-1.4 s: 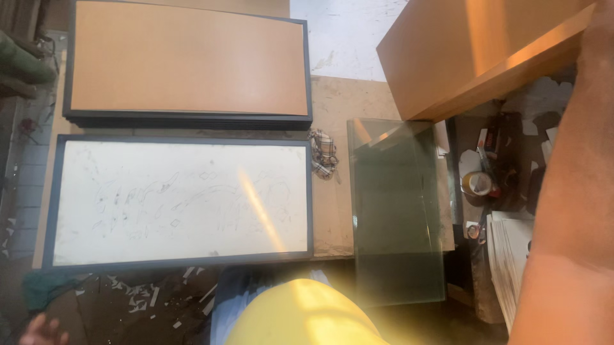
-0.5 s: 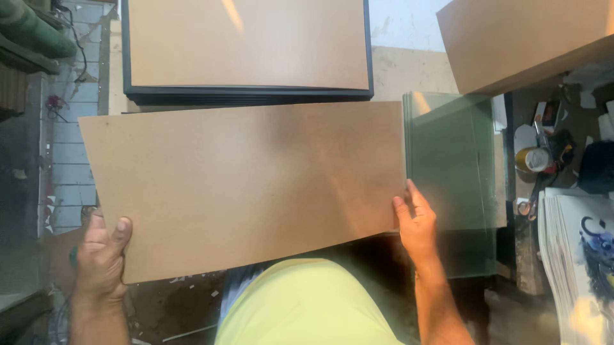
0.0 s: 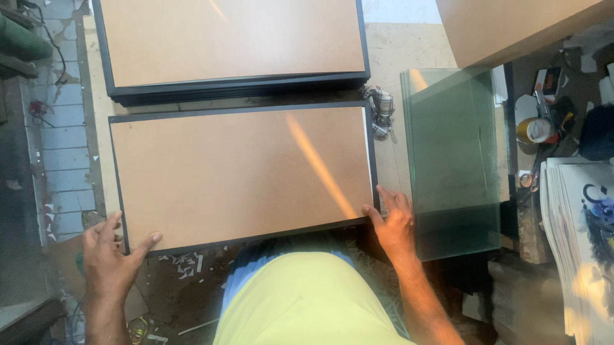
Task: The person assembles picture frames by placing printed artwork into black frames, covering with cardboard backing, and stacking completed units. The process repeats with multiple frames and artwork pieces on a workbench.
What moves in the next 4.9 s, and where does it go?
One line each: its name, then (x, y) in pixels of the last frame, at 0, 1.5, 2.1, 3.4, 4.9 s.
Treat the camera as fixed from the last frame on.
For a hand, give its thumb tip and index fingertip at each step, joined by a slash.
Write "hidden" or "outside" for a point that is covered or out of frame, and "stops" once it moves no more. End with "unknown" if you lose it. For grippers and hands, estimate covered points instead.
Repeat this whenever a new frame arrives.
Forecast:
left hand: (158, 240)/(116, 218) (164, 181)/(135, 159) (158, 160)/(132, 136) (147, 159)/(113, 146) (264, 169)/(260, 142)
right hand: (365, 209)/(379, 189) (333, 166)/(354, 138) (337, 140)/(346, 118) (335, 140)/(342, 119) (283, 186)/(303, 150)

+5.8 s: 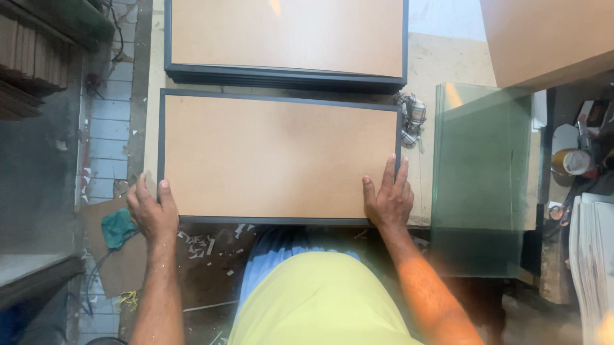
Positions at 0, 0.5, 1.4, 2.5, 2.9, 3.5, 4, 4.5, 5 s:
brown backing board: (280, 158) (278, 154) (278, 105) (285, 25) (295, 4) stops
black picture frame: (280, 158) (281, 155) (281, 98) (286, 24) (294, 7) stops
black picture frame: hidden hidden (287, 148) (287, 148) (287, 148) (322, 138) (322, 145) (281, 154) (281, 154)
clear glass pane: (483, 180) (483, 180) (483, 180) (483, 180) (483, 180) (486, 187) (512, 204) (492, 224) (314, 166)
left hand: (165, 184)/(141, 174) (165, 188)/(156, 182) (145, 114)/(135, 97) (183, 28)/(176, 12) (270, 95)/(257, 62) (331, 221)/(339, 207) (346, 227)/(352, 211) (355, 187)/(342, 163) (201, 161)/(192, 136)
right hand: (367, 180)/(395, 156) (398, 201)/(405, 191) (431, 149)/(437, 127) (415, 60)/(423, 38) (435, 144)/(466, 132) (481, 289)/(475, 293) (530, 317)/(530, 322) outside (459, 227)/(475, 212)

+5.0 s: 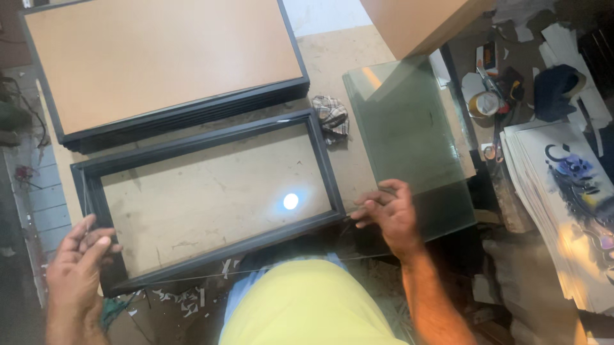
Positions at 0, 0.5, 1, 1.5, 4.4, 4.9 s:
clear glass pane: (235, 196) (209, 199) (207, 198) (216, 187) stops
colorful calligraphy print: (576, 196) (576, 196) (576, 196) (576, 196) hidden (363, 220)
left hand: (106, 239)/(91, 218) (110, 258)/(88, 241) (117, 250)/(86, 232) (85, 271)/(68, 260) (221, 226)/(222, 214) (236, 222)/(187, 195)
right hand: (371, 202)/(382, 184) (317, 185)/(323, 164) (317, 183)/(322, 161) (329, 195)/(336, 178) unknown

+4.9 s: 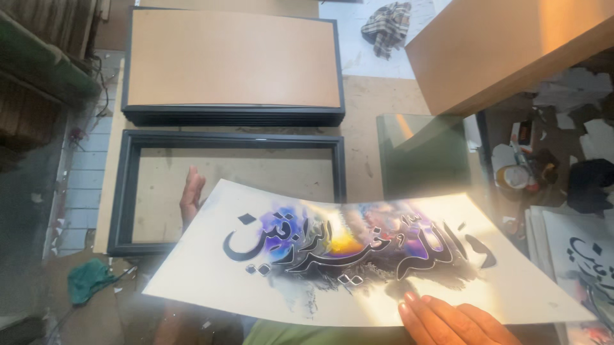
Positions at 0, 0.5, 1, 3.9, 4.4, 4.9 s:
colorful calligraphy print: (355, 254) (213, 193) (214, 186) (238, 194) stops
brown backing board: hidden hidden hidden outside (365, 47) (229, 175)
left hand: (231, 212)/(197, 175) (139, 216)/(126, 208) (139, 220)/(116, 207) unknown
right hand: (435, 333)/(414, 309) (319, 207)/(319, 185) (317, 241)/(323, 219) outside (344, 120)/(331, 103) (364, 199)/(367, 188)

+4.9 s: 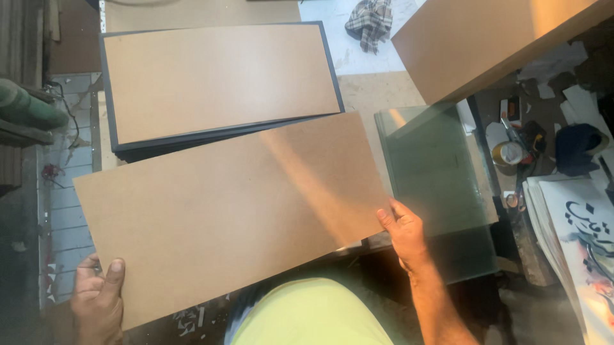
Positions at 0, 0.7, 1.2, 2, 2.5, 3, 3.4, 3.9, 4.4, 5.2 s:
brown backing board: (240, 213) (237, 229) (239, 230) (236, 229) (231, 228) (224, 229) (233, 224) (237, 227) (245, 222) (249, 212)
left hand: (119, 264)/(111, 250) (153, 304)/(118, 276) (151, 313)/(127, 289) (150, 313)/(129, 286) (148, 309)/(126, 288) (153, 245)/(124, 233) (148, 202)/(131, 192) (139, 203)/(135, 196) (140, 192)/(131, 186) (140, 184)/(130, 176)
right hand: (380, 212)/(378, 198) (353, 259)/(364, 236) (353, 260)/(362, 239) (356, 258)/(365, 239) (352, 256)/(362, 238) (347, 239)/(362, 210) (318, 168)/(325, 147) (320, 167)/(327, 153) (316, 168)/(320, 154) (314, 162)/(319, 152)

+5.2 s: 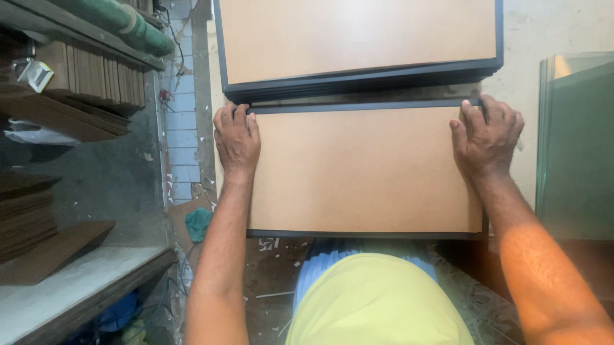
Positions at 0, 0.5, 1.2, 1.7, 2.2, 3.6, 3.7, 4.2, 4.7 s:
black picture frame: (360, 170) (360, 170) (360, 170) (360, 170) (360, 170) (375, 191) (375, 182) outside outside
brown backing board: (360, 170) (361, 170) (356, 167) (360, 168) (352, 165) (356, 181) (357, 175) outside outside
left hand: (254, 116)/(245, 107) (252, 119)/(243, 110) (263, 187)/(239, 166) (271, 187)/(248, 163) (271, 186)/(247, 162) (238, 235)/(228, 217) (235, 230)/(226, 208) (239, 72)/(226, 54) (249, 55)/(240, 38)
right hand: (455, 123)/(467, 110) (295, 226)/(286, 190) (291, 229)/(278, 188) (407, 145)/(441, 105) (439, 139)/(481, 106) (520, 239)/(520, 216) (529, 240)/(528, 216) (544, 55)/(551, 32) (519, 44)/(530, 22)

